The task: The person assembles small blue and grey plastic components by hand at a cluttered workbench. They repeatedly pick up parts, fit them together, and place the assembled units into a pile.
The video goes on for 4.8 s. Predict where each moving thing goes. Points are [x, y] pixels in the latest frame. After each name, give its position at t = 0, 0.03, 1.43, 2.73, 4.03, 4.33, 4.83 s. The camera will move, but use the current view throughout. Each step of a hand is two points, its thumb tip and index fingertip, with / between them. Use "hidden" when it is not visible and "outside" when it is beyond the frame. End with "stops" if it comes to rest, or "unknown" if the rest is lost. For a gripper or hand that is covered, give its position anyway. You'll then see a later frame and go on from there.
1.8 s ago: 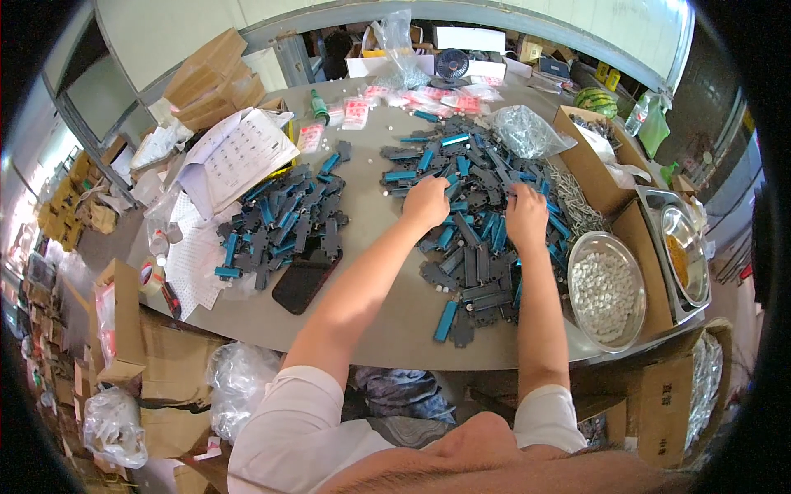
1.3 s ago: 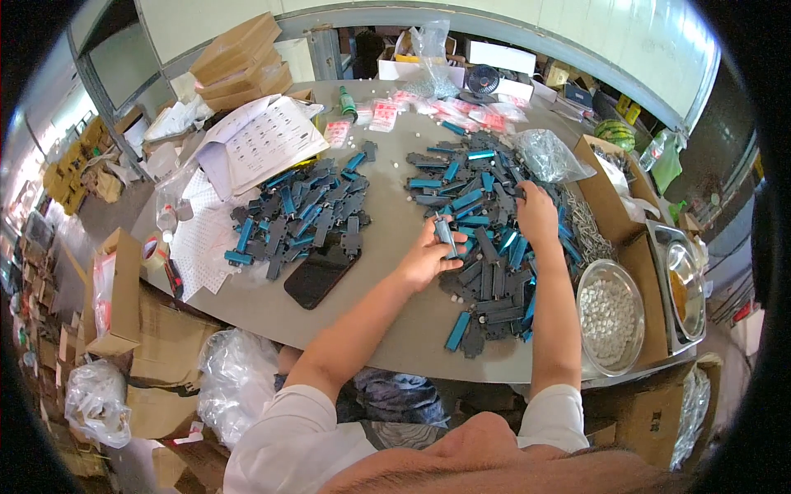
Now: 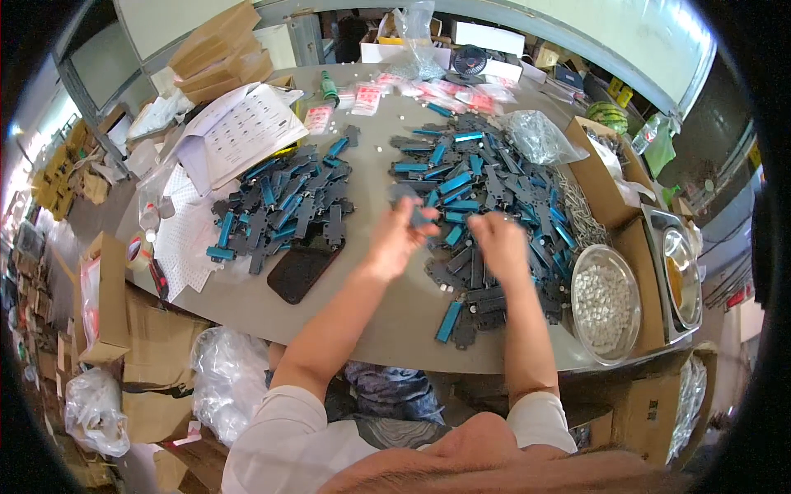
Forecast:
blue and grey plastic component: [412, 205] [393, 197] hidden hidden hidden hidden hidden
grey plastic plate: hidden hidden hidden hidden [426, 214] [447, 214] hidden
left hand: [411, 203]/[424, 204] [396, 193]/[406, 194] [455, 233]/[455, 193] [450, 212]/[466, 216] [413, 215]/[415, 205] [444, 226]/[447, 217] [448, 223]/[444, 233]
right hand: [477, 221]/[485, 226] [496, 213]/[505, 218] [464, 232]/[468, 212] [456, 230]/[462, 234] [476, 223]/[471, 214] [461, 224]/[461, 223] [459, 229]/[458, 226]

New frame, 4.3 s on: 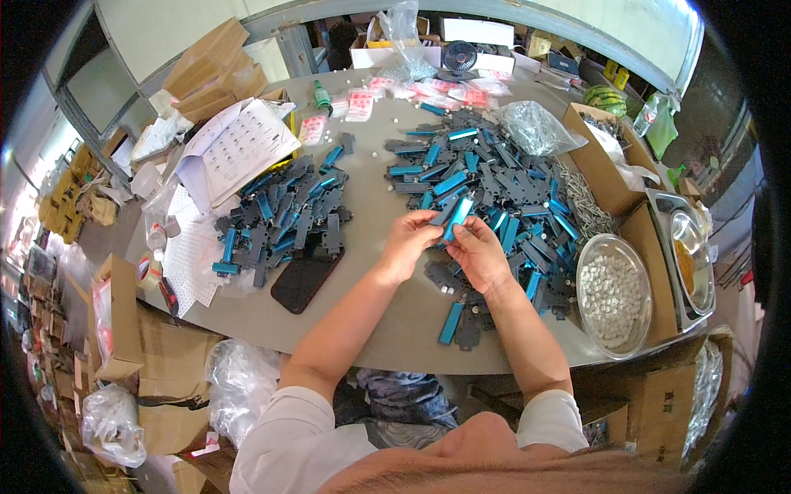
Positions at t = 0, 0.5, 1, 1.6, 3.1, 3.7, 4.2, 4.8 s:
blue plastic cover: [457, 219] [452, 216] [448, 220] [437, 215] hidden hidden hidden hidden
blue and grey plastic component: hidden hidden hidden hidden hidden [450, 222] [436, 213] [328, 186]
left hand: [440, 227]/[443, 218] [444, 225]/[441, 234] [439, 227]/[435, 203] [433, 207]/[432, 201] [460, 237]/[452, 238] [444, 224]/[441, 213] [426, 205]/[426, 201] [342, 183]/[346, 186]
right hand: [457, 225]/[457, 223] [455, 229]/[454, 226] [450, 231]/[453, 227] [444, 235]/[451, 241] [513, 209]/[523, 201] [453, 236]/[459, 218] [447, 234]/[454, 240] [465, 265]/[452, 260]

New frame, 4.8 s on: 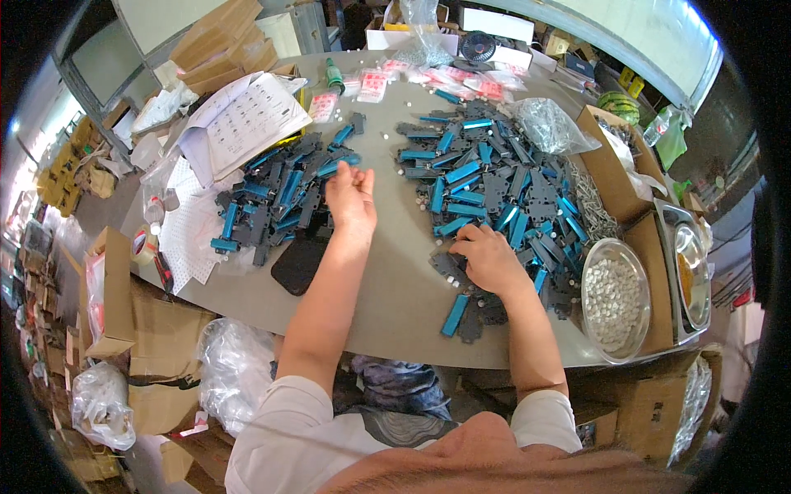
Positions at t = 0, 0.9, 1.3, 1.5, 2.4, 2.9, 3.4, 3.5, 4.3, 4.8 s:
blue and grey plastic component: hidden [452, 218] [464, 200] [458, 205] [415, 201] [402, 195] [399, 193] [401, 193] [440, 203] [441, 203]
left hand: [351, 164]/[355, 167] [444, 227]/[444, 204] [455, 216]/[455, 190] [452, 214]/[454, 189] [402, 180]/[416, 185] [390, 175]/[401, 171] [386, 171]/[399, 171] [386, 171]/[399, 172] [424, 192]/[451, 196] [428, 195]/[440, 186]
right hand: [471, 256]/[458, 251] [502, 208]/[506, 206] [477, 212]/[482, 206] [469, 216]/[472, 211] [453, 280]/[461, 270] [445, 263]/[449, 256] [447, 256]/[450, 249] [447, 249]/[451, 236] [447, 229]/[454, 199] [442, 231]/[448, 204]

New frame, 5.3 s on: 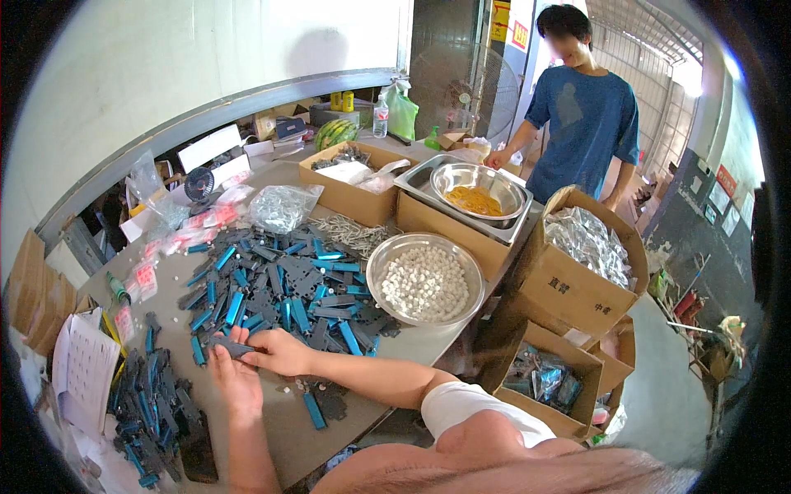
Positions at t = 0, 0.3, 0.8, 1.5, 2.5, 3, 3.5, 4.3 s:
blue and grey plastic component: [198, 351] [198, 351] [198, 351] [218, 351] [158, 355] hidden hidden hidden
blue and grey plastic component: hidden hidden hidden hidden hidden [279, 362] [244, 341] [238, 348]
left hand: [215, 348]/[223, 332] [230, 344]/[239, 335] [144, 359]/[149, 355] [212, 370]/[213, 359] [168, 363]/[157, 354] [283, 371]/[269, 361] [222, 350]/[217, 340] [225, 353]/[225, 341]
right hand: [248, 358]/[258, 355] [248, 352]/[258, 350] [275, 326]/[265, 313] [260, 336]/[254, 327] [273, 311]/[267, 289] [271, 305]/[270, 287] [252, 338]/[255, 327] [251, 348]/[252, 339]

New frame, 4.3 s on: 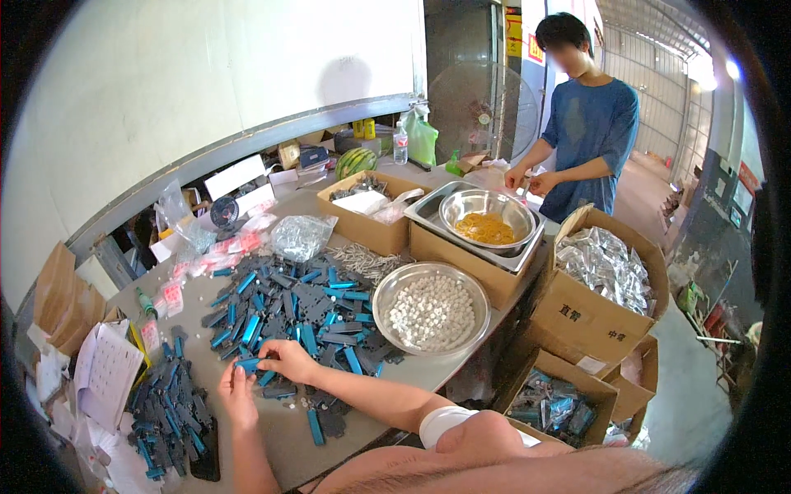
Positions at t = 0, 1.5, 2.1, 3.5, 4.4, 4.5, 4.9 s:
blue and grey plastic component: [315, 426] [315, 426] [298, 405] [247, 377] [258, 373] [261, 372] [256, 378]
left hand: [237, 369]/[238, 358] [238, 404]/[226, 388] [310, 424]/[295, 406] [252, 377]/[240, 365] [263, 382]/[255, 364] [258, 379]/[259, 367] [238, 376]/[246, 371]
right hand: [261, 366]/[263, 358] [265, 364]/[271, 361] [278, 353]/[280, 350] [278, 375]/[268, 375] [262, 374]/[275, 359] [263, 375]/[278, 361] [259, 375]/[274, 375]

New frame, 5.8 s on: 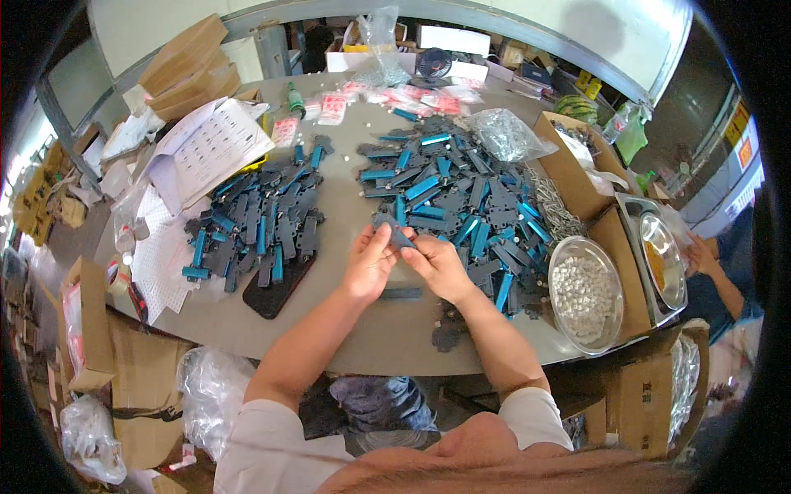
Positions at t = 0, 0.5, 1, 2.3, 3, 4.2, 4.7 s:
blue and grey plastic component: [400, 293] [400, 293] [385, 277] [421, 240] [421, 239] hidden hidden
grey plastic plate: [446, 333] [446, 333] [446, 333] [446, 333] [446, 333] [446, 333] [410, 308]
left hand: [382, 225]/[395, 226] [350, 218]/[359, 209] [379, 286]/[378, 272] [406, 252]/[410, 233] [406, 246]/[408, 229] [451, 308]/[447, 287] [414, 304]/[412, 272]
right hand: [407, 253]/[415, 255] [482, 252]/[470, 239] [481, 277]/[478, 252] [438, 234]/[438, 232] [437, 233]/[444, 241] [463, 267]/[476, 258] [450, 255]/[461, 233]

